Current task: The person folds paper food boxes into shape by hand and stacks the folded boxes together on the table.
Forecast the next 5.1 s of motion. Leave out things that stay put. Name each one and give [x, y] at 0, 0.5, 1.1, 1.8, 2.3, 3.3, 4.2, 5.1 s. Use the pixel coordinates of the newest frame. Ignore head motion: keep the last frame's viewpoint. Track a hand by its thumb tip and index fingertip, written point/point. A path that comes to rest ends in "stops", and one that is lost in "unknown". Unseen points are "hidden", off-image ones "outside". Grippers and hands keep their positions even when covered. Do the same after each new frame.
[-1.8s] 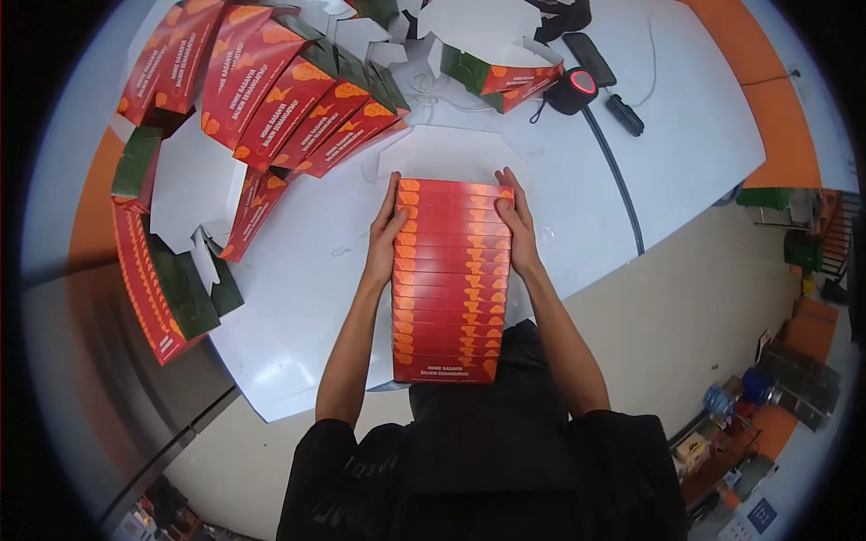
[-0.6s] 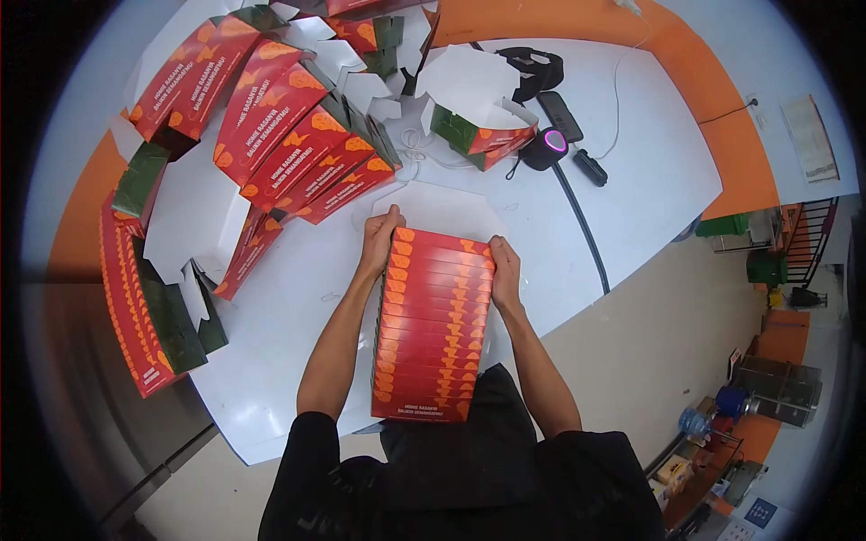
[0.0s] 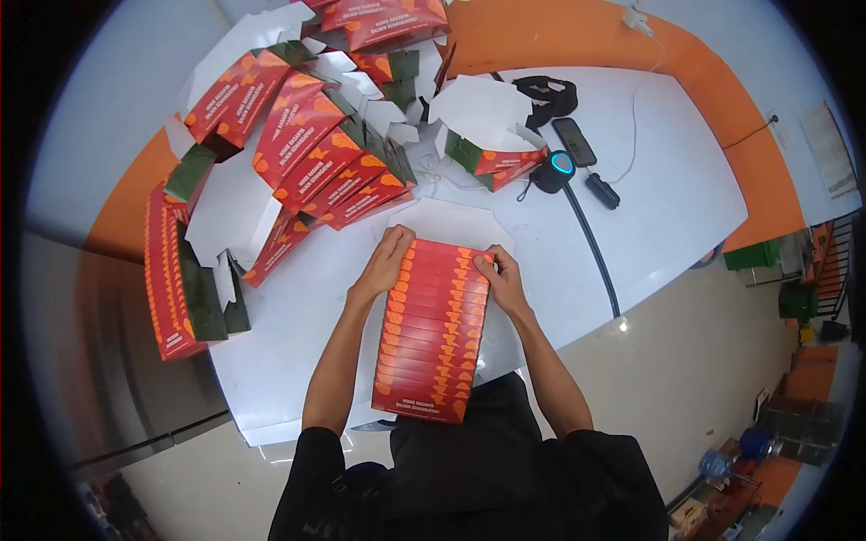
stack of nested red food boxes: [433, 327] [418, 317] [402, 314] [395, 319] [397, 312] [402, 311] [416, 305] [426, 310]
red paper food box: [487, 133] [487, 133] [508, 74] [495, 279] [501, 276] [490, 292] [482, 286] [473, 288]
left hand: [408, 236]/[412, 241] [434, 253]/[410, 223] [442, 312]/[417, 270] [362, 309]/[317, 297] [438, 296]/[400, 261] [462, 281]/[441, 249] stops
right hand: [476, 259]/[480, 264] [509, 200]/[515, 183] [547, 110]/[543, 101] [468, 278]/[468, 264] [469, 277]/[469, 261] [467, 256]/[457, 247] [501, 331]/[486, 322] [485, 342]/[483, 333]

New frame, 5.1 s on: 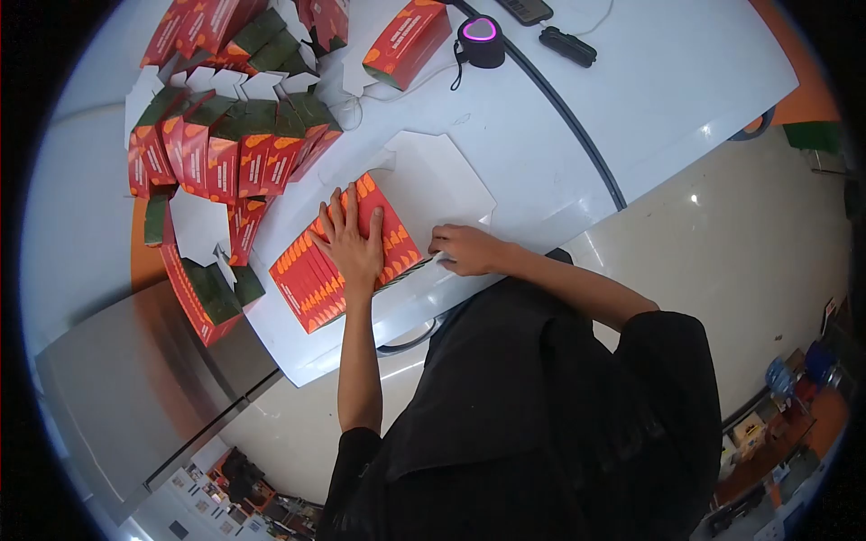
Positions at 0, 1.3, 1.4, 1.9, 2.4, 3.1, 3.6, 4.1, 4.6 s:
stack of nested red food boxes: [346, 253] [329, 278] [333, 277] [337, 273] [334, 275] [326, 282] [320, 286] [310, 294] [307, 297]
left hand: [378, 210]/[352, 185] [318, 300]/[286, 292] [328, 300]/[294, 292] [329, 298]/[293, 291] [326, 299]/[291, 293] [326, 299]/[292, 293] [325, 300]/[291, 295] [321, 303]/[287, 299] [319, 305]/[286, 304]
right hand: [438, 263]/[435, 254] [420, 251]/[393, 237] [421, 256]/[389, 250] [417, 247]/[379, 252] [398, 242]/[368, 259] [365, 262]/[343, 273] [345, 274]/[329, 279] [329, 296]/[313, 291] [320, 302]/[307, 296]

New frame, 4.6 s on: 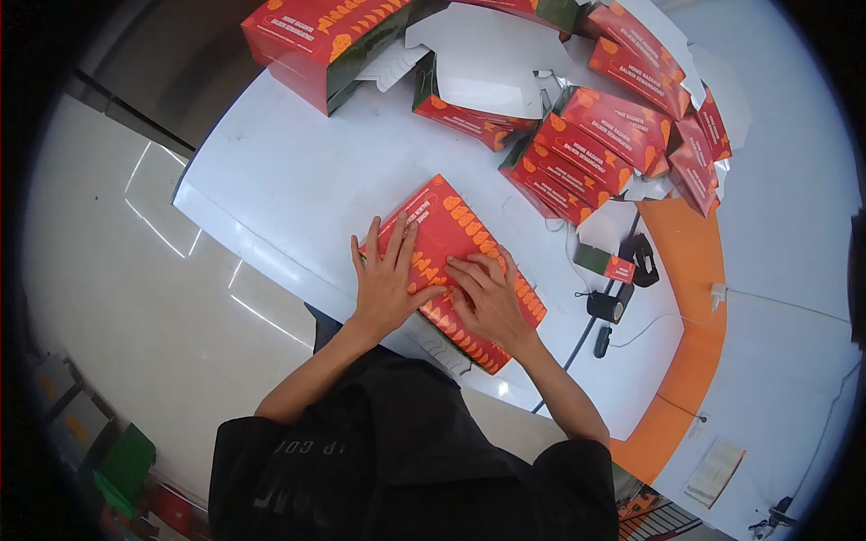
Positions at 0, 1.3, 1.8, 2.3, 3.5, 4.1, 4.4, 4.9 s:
stack of nested red food boxes: [453, 272] [471, 289] [492, 302] [505, 308] [517, 309] [516, 315] [515, 316] [509, 317]
red paper food box: [604, 254] [600, 250] [633, 311] [532, 330] [513, 324] [499, 317] [499, 317] [521, 317]
left hand: [444, 288]/[411, 225] [412, 284]/[404, 245] [509, 351]/[531, 318] [521, 346]/[541, 308] [542, 316]/[555, 294] [542, 317]/[557, 297] [544, 316]/[556, 295] [546, 309]/[560, 281]
right hand: [457, 294]/[449, 268] [626, 263]/[631, 252] [632, 331]/[637, 322] [543, 322]/[540, 314] [541, 306]/[555, 288] [501, 361]/[503, 353] [496, 359]/[497, 353] [515, 369]/[523, 350]

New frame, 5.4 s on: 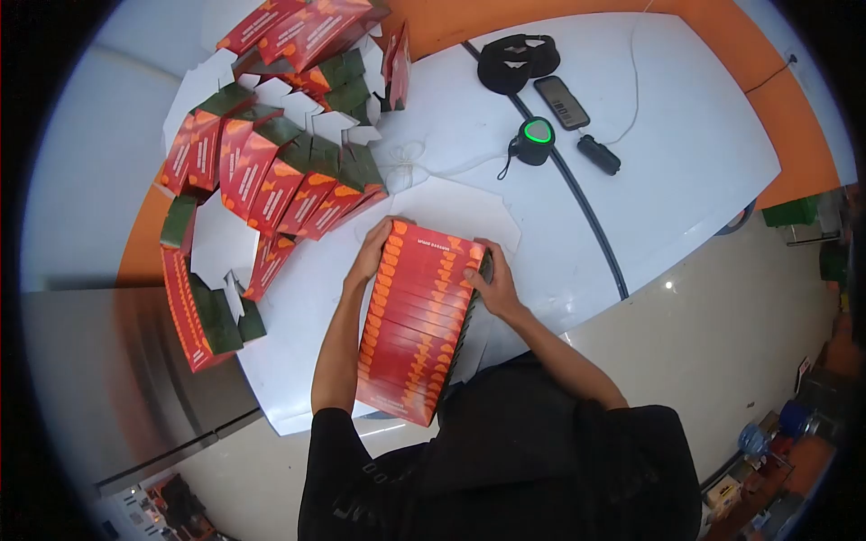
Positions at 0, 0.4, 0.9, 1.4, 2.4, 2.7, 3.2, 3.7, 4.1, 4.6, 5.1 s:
stack of nested red food boxes: [419, 322] [417, 323] [415, 321] [379, 334] [373, 336] [378, 335] [386, 330] [387, 328] [391, 325] stops
red paper food box: [184, 128] [184, 128] [184, 128] [176, 143] [485, 253] [491, 264] [484, 273] [494, 272] [491, 274] [484, 273] [483, 271]
left hand: [390, 223]/[405, 220] [391, 224]/[403, 234] [404, 263]/[380, 236] [445, 343]/[435, 303] [447, 304]/[422, 274] [450, 303]/[423, 271] [447, 298]/[425, 269] [442, 280]/[429, 250] [439, 280]/[430, 251] [440, 279]/[422, 241] [440, 280]/[422, 243]
right hand: [463, 269]/[477, 241] [464, 274]/[475, 259] [463, 214]/[477, 189] [177, 139]/[166, 118] [479, 262]/[481, 253] [457, 290]/[457, 273] [470, 266]/[459, 271] [453, 244]/[447, 235] [437, 247]/[433, 238] [510, 309]/[486, 298] [502, 315]/[493, 313]

